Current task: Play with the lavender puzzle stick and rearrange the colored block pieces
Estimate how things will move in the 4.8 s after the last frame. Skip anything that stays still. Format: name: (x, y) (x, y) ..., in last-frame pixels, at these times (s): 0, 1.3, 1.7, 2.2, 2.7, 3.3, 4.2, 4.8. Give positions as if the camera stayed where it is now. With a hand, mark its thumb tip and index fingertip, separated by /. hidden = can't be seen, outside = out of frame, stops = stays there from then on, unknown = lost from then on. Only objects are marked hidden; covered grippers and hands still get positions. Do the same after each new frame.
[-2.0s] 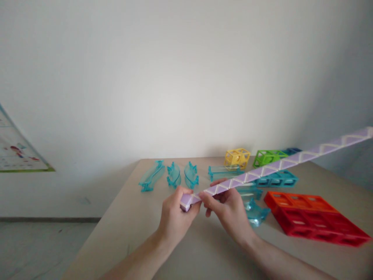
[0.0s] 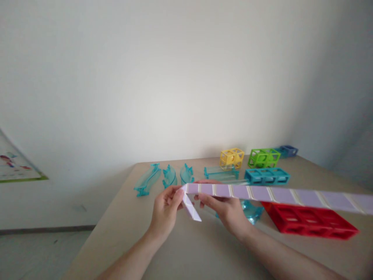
lavender snake puzzle stick: (259, 194) (234, 228) (250, 196) (249, 193) (249, 194) (250, 199) (245, 180) (240, 180)
left hand: (182, 189)/(187, 189) (184, 190)/(187, 192) (185, 193)/(190, 189) (190, 197)/(190, 196) (186, 191)/(191, 189) (185, 190)/(191, 190) (187, 203)/(193, 195) (189, 201)/(191, 195)
right hand: (200, 194)/(199, 185) (196, 207)/(188, 193) (201, 192)/(198, 188) (202, 191)/(200, 189) (202, 191)/(200, 184) (200, 195)/(201, 191) (203, 191)/(200, 194) (203, 184)/(199, 195)

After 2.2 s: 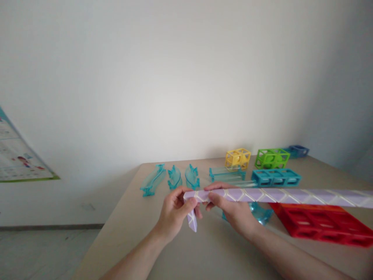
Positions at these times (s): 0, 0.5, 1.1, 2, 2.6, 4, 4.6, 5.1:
lavender snake puzzle stick: (258, 195) (257, 196) (258, 201) (253, 182) (247, 182) (248, 226) (250, 222) (247, 184)
left hand: (196, 198)/(196, 197) (192, 192)/(197, 190) (191, 191)/(197, 190) (193, 204)/(198, 196) (195, 202)/(197, 196) (192, 192)/(192, 198) (189, 191)/(196, 201) (195, 195)/(201, 213)
right hand: (208, 192)/(205, 190) (208, 192)/(206, 185) (206, 196)/(207, 192) (210, 192)/(206, 195) (209, 185)/(205, 196) (203, 210)/(200, 202) (201, 208)/(201, 193) (203, 214)/(202, 192)

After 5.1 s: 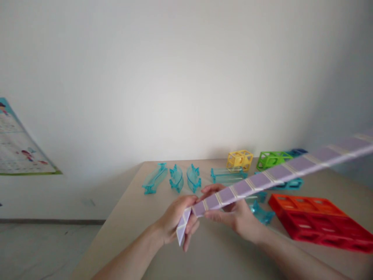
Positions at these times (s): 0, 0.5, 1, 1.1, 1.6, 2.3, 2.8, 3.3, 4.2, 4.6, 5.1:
lavender snake puzzle stick: (251, 185) (237, 175) (253, 186) (255, 195) (254, 177) (244, 184) (241, 177) (254, 214) (240, 203) (228, 201) (213, 247)
left hand: (198, 195)/(203, 213) (198, 203)/(203, 211) (196, 200)/(203, 207) (195, 199)/(202, 208) (199, 195)/(201, 201) (194, 201)/(207, 206) (198, 198)/(203, 197) (196, 193)/(200, 198) (182, 190)/(188, 186) (183, 186)/(186, 185) (178, 184)/(184, 197)
right hand: (206, 214)/(205, 192) (210, 203)/(208, 192) (211, 210)/(210, 195) (212, 209)/(210, 196) (214, 191)/(216, 180) (220, 196)/(214, 182) (213, 192)/(215, 187) (209, 200)/(218, 194) (199, 212)/(193, 206) (208, 199)/(204, 184) (193, 214)/(196, 217)

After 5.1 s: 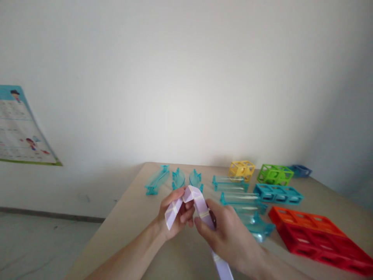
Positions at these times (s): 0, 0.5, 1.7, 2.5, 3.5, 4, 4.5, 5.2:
lavender snake puzzle stick: (217, 253) (222, 251) (219, 278) (227, 264) (214, 245) (214, 246) (218, 244) (223, 245)
left hand: (183, 187)/(189, 201) (186, 188)/(200, 200) (193, 218)/(193, 231) (193, 206)/(193, 216) (190, 196)/(195, 195) (189, 196)/(197, 195) (182, 194)/(192, 209) (192, 197)/(199, 201)
right hand: (197, 218)/(200, 221) (200, 225)/(197, 221) (203, 235)/(194, 268) (198, 223)/(196, 235) (208, 210)/(190, 223) (201, 213)/(191, 243) (201, 219)/(196, 238) (206, 213)/(196, 223)

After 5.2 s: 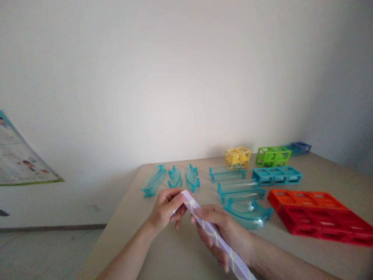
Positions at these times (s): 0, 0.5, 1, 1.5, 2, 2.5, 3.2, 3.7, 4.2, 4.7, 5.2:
lavender snake puzzle stick: (217, 239) (216, 238) (217, 240) (214, 237) (216, 233) (220, 241) (215, 236) (212, 242) (218, 257) (218, 269) (210, 240)
left hand: (183, 195)/(192, 197) (187, 198)/(193, 190) (185, 203)/(191, 206) (185, 199)/(190, 201) (185, 194)/(190, 195) (185, 199)/(189, 203) (182, 204)/(191, 202) (187, 208)/(192, 207) (183, 219)/(190, 225) (178, 216)/(186, 223) (191, 226)/(195, 189)
right hand: (197, 209)/(188, 220) (199, 203)/(186, 219) (196, 212)/(186, 223) (200, 209)/(189, 228) (200, 202)/(195, 221) (196, 210)/(193, 231) (199, 207)/(192, 228) (197, 208)/(194, 233) (192, 222)/(193, 254) (190, 258)/(186, 259) (189, 230)/(190, 235)

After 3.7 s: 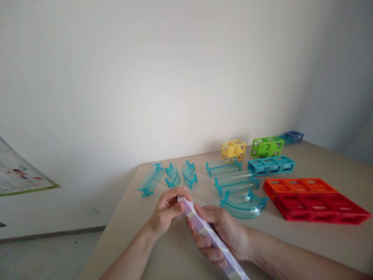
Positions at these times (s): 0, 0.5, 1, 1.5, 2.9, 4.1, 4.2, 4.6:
lavender snake puzzle stick: (210, 235) (216, 248) (216, 260) (208, 233) (219, 237) (218, 238) (220, 237) (222, 242)
left hand: (184, 204)/(189, 203) (180, 216)/(188, 220) (175, 212)/(184, 218) (188, 221)/(192, 185) (175, 194)/(189, 196) (187, 192)/(192, 199) (187, 191)/(192, 199) (185, 195)/(197, 203)
right hand: (194, 203)/(192, 227) (190, 217)/(192, 248) (189, 252)/(185, 253) (187, 225)/(188, 230) (195, 219)/(197, 231) (193, 206)/(192, 222) (193, 205)/(193, 221) (193, 213)/(192, 231)

